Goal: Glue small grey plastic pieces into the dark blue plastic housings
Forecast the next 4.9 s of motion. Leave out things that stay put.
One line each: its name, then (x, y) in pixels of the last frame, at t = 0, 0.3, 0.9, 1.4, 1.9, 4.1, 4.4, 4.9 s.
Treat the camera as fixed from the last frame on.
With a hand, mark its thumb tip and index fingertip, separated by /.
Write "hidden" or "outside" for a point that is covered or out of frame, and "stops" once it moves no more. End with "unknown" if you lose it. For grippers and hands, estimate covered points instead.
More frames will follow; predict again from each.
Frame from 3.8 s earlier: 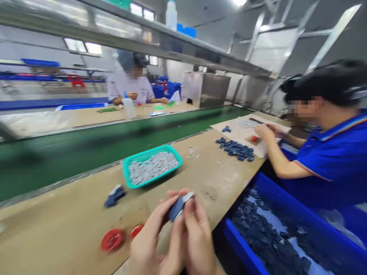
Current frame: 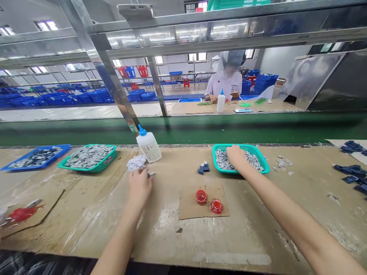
dark blue housing with grey tip: (201, 170) (202, 168) (179, 183) (173, 194) (197, 206) (146, 196) (152, 197) (145, 195)
left hand: (155, 176)/(154, 171) (206, 171)/(201, 164) (181, 185)/(182, 175) (177, 198)/(174, 194) (201, 210)/(197, 201) (147, 198)/(146, 189) (153, 199)/(152, 190) (151, 197)/(147, 191)
right hand: (225, 156)/(228, 152) (233, 153)/(232, 151) (229, 202)/(229, 203) (222, 203)/(225, 207) (227, 202)/(230, 207) (233, 158)/(234, 153) (231, 157)/(234, 152) (244, 173)/(239, 177)

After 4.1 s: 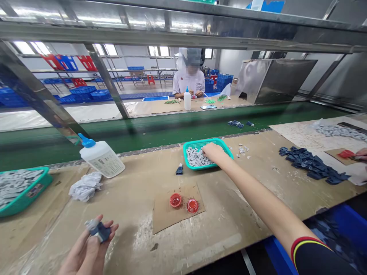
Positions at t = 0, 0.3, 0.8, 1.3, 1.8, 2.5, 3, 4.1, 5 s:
dark blue housing with grey tip: (99, 230) (109, 227) (101, 227) (102, 211) (102, 211) hidden hidden hidden hidden
dark blue housing with grey tip: (179, 170) (179, 170) (179, 170) (179, 170) (174, 171) (160, 211) (175, 213) (180, 219) (178, 209)
small grey plastic piece: hidden hidden (212, 174) (205, 202) (196, 205) (198, 205) (192, 216) (184, 220) hidden
left hand: (102, 232)/(101, 219) (111, 230)/(111, 217) (110, 226)/(105, 219) (144, 179)/(144, 170) (174, 175)/(177, 171) (166, 214)/(160, 210) (180, 218)/(175, 211) (177, 222)/(177, 206) (180, 221)/(176, 199)
right hand: (204, 155)/(204, 151) (202, 155)/(204, 150) (214, 169)/(210, 173) (207, 201)/(208, 203) (196, 205)/(199, 206) (199, 205)/(203, 206) (193, 214)/(197, 217) (184, 219)/(188, 220) (178, 218)/(179, 223)

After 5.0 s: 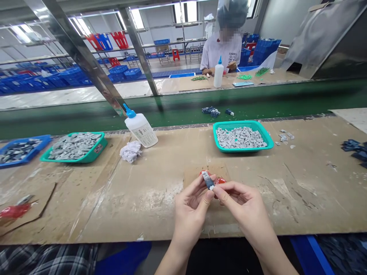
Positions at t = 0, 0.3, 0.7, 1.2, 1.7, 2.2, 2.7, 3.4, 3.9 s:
dark blue housing with grey tip: (209, 181) (210, 182) (214, 192) (215, 191) (173, 172) (124, 174) (124, 174) hidden hidden
bunch of dark blue housings: (210, 111) (210, 111) (210, 111) (210, 111) (210, 111) (210, 111) (183, 104) (189, 148) (189, 148)
dark blue housing with grey tip: (229, 112) (229, 112) (229, 112) (229, 112) (229, 112) (229, 112) (194, 103) (197, 137) (197, 137)
left hand: (214, 192)/(209, 172) (215, 193)/(209, 172) (216, 200)/(214, 191) (222, 203)/(216, 183) (168, 171)/(172, 166) (148, 157)/(154, 141) (184, 116)/(183, 113) (178, 119)/(178, 120) (193, 139)/(192, 138)
right hand: (214, 189)/(212, 193) (214, 191)/(213, 193) (220, 197)/(215, 190) (220, 194)/(220, 199) (225, 157)/(220, 157) (189, 124)/(194, 110) (187, 119)/(187, 117) (220, 130)/(217, 131) (227, 138)/(228, 136)

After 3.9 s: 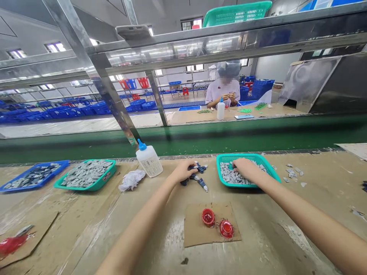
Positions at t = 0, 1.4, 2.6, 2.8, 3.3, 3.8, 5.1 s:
dark blue housing with grey tip: (190, 167) (184, 221) (210, 235) (210, 238) (212, 235) (191, 213) (134, 202)
small grey plastic piece: hidden (236, 227) (224, 236) (223, 239) hidden hidden hidden
left hand: (199, 171)/(198, 169) (182, 217)/(185, 204) (217, 239)/(212, 224) (219, 241)/(214, 227) (221, 243)/(215, 217) (194, 216)/(193, 201) (184, 195)/(185, 184)
right hand: (234, 171)/(235, 168) (237, 224)/(239, 229) (225, 232)/(232, 243) (223, 233)/(232, 244) (222, 230)/(225, 238) (244, 187)/(237, 193) (247, 228)/(249, 232)

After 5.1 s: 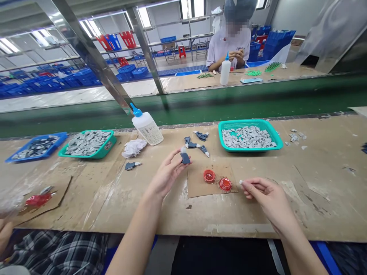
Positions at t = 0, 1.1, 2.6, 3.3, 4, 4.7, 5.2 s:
dark blue housing with grey tip: (185, 157) (201, 182) (146, 160) (150, 158) (150, 158) hidden hidden
small grey plastic piece: (241, 183) (231, 182) hidden hidden hidden hidden hidden
dark blue housing with grey tip: (192, 145) (192, 145) (192, 145) (189, 144) (189, 178) (217, 190) (217, 192)
small grey plastic piece: hidden hidden hidden (237, 182) (226, 182) (224, 190) hidden
left hand: (182, 158)/(183, 149) (202, 184)/(198, 178) (147, 165)/(151, 156) (189, 147)/(193, 143) (193, 181)/(187, 177) (226, 195)/(211, 193) (225, 200)/(216, 194)
right hand: (241, 182)/(242, 185) (230, 181)/(234, 185) (235, 135)/(235, 135) (238, 179)/(239, 183) (226, 180)/(230, 183) (224, 190)/(228, 192) (222, 191)/(222, 191)

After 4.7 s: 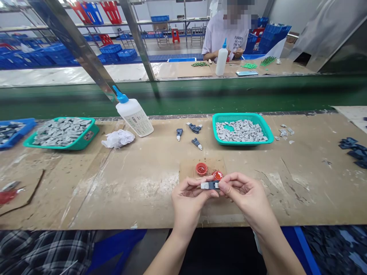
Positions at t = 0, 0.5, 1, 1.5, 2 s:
dark blue housing with grey tip: (210, 185) (211, 188) (191, 170) (131, 170) (130, 146)
left hand: (219, 190)/(204, 188) (218, 195)/(209, 188) (192, 171)/(194, 163) (139, 172)/(138, 165) (132, 150)/(131, 143)
right hand: (217, 185)/(221, 186) (215, 186)/(215, 186) (246, 137)/(238, 141) (227, 125)/(230, 127) (238, 147)/(231, 149)

